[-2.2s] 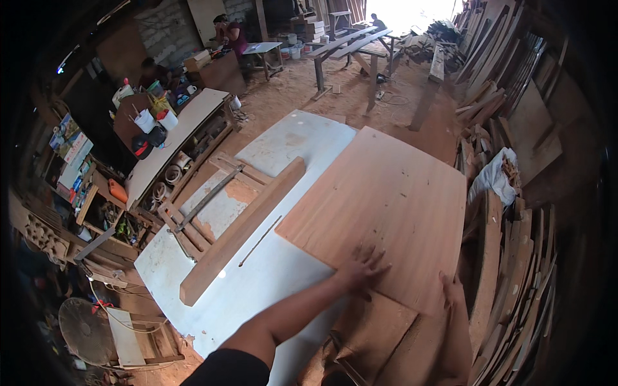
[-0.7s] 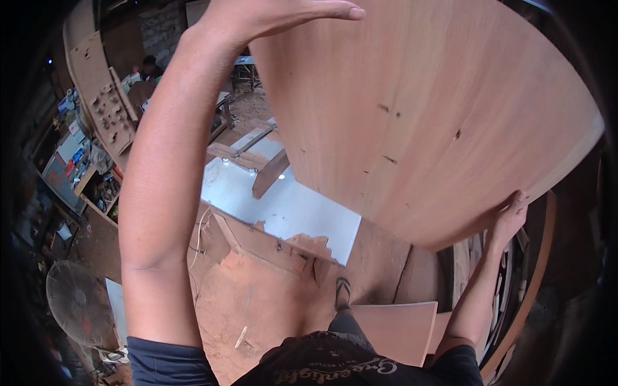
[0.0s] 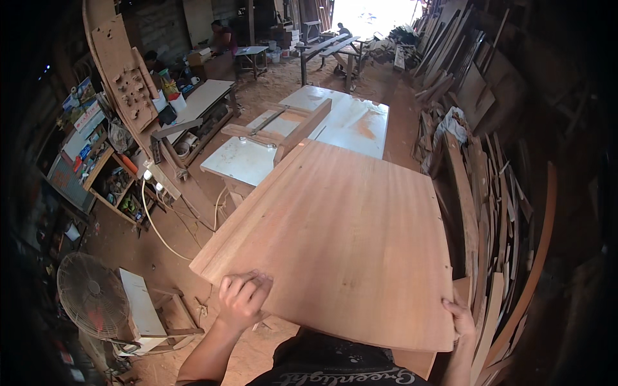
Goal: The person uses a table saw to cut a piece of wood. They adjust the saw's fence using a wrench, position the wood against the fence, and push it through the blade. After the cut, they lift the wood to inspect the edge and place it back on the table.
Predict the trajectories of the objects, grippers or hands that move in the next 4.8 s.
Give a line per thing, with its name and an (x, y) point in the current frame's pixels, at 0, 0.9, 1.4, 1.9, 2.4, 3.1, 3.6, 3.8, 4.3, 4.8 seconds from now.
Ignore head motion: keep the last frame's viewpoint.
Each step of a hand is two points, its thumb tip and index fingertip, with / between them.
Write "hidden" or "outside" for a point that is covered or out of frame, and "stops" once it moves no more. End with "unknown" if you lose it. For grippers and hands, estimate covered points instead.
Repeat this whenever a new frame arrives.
large plywood panel stack: (343, 236) (348, 206) (357, 174) (364, 154) (369, 136) (390, 129) (424, 89) (416, 66) (339, 123) (355, 214)
left hand: (267, 299)/(269, 280) (302, 273)/(299, 232) (331, 209)/(314, 187) (347, 171)/(332, 155) (356, 148)/(341, 136) (385, 162)/(374, 147) (413, 120)/(416, 101) (416, 108)/(411, 94) (353, 166)/(336, 154) (326, 294)/(320, 282)
right hand: (446, 297)/(443, 281) (421, 260)/(424, 254) (424, 226)/(428, 229) (424, 193)/(425, 196) (422, 165)/(424, 172) (435, 175)/(435, 174) (471, 101)/(456, 99) (407, 152)/(402, 156) (393, 204)/(383, 217) (423, 283)/(426, 288)

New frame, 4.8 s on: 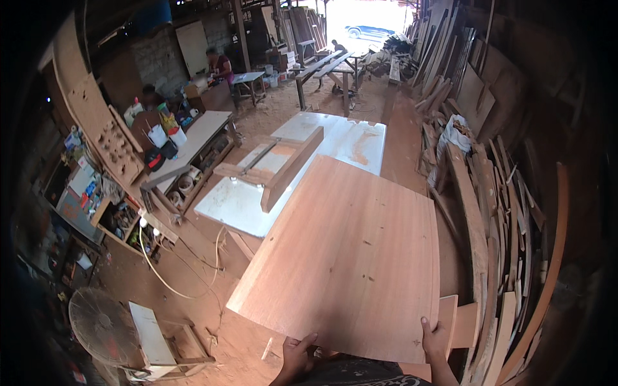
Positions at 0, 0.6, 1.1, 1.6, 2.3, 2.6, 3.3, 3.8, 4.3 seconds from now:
large plywood panel stack: (348, 253) (331, 268) (334, 247) (347, 205) (362, 167) (367, 159) (390, 174) (392, 187) (392, 189)
left hand: (316, 336)/(311, 324) (279, 330)/(282, 327) (290, 271)/(279, 248) (319, 224)/(305, 205) (342, 174)/(329, 163) (346, 164)/(333, 155) (375, 205)/(361, 184) (384, 240)/(398, 222) (379, 239)/(393, 220)
right hand: (423, 317)/(428, 320) (408, 327)/(427, 310) (414, 303)/(433, 286) (421, 251)/(437, 245) (422, 198)/(430, 196) (420, 184)/(427, 185) (443, 210)/(448, 206) (443, 223)/(454, 225) (445, 219)/(450, 216)

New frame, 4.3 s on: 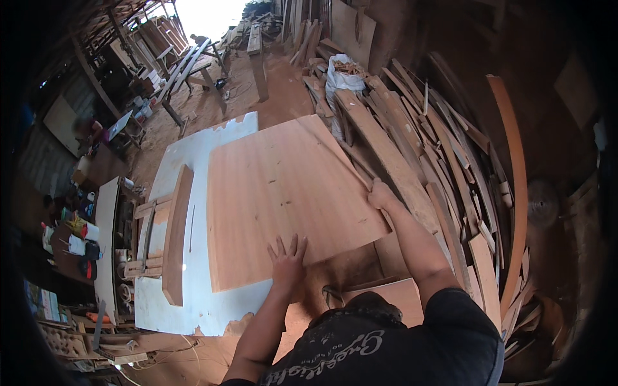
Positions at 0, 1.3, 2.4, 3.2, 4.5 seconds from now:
large plywood panel stack: (288, 201) (286, 200) (270, 134) (141, 184) (132, 249)
thin plywood offcut strip: (346, 162) (373, 168) hidden hidden hidden
left hand: (302, 262)/(305, 236) (284, 281)/(292, 247) (261, 272)/(243, 231) (222, 291)/(206, 279) (205, 352)/(190, 348)
right hand: (369, 192)/(375, 183) (372, 203)/(359, 201) (346, 241)/(340, 241) (265, 263)/(266, 265) (247, 200)/(256, 196)

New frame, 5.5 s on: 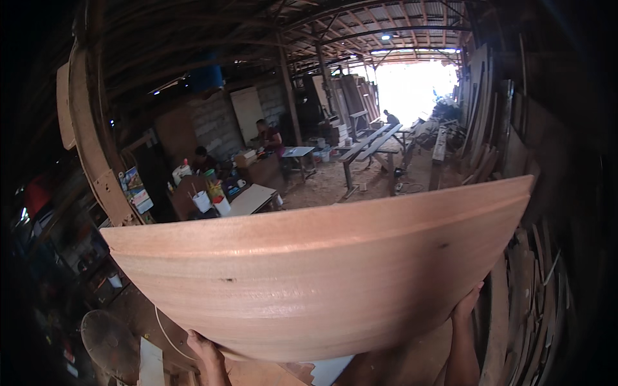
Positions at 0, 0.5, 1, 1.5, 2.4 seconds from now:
large plywood panel stack: (328, 280) (349, 281) (343, 286) (350, 261) (356, 375)
left hand: (186, 328)/(198, 316) (220, 305)/(232, 296) (225, 303)/(237, 292) (227, 288)/(240, 286) (279, 346)/(265, 339)
right hand: (478, 279)/(470, 272) (494, 290)/(488, 275) (496, 291)/(488, 277) (503, 292)/(496, 277) (476, 382)/outside

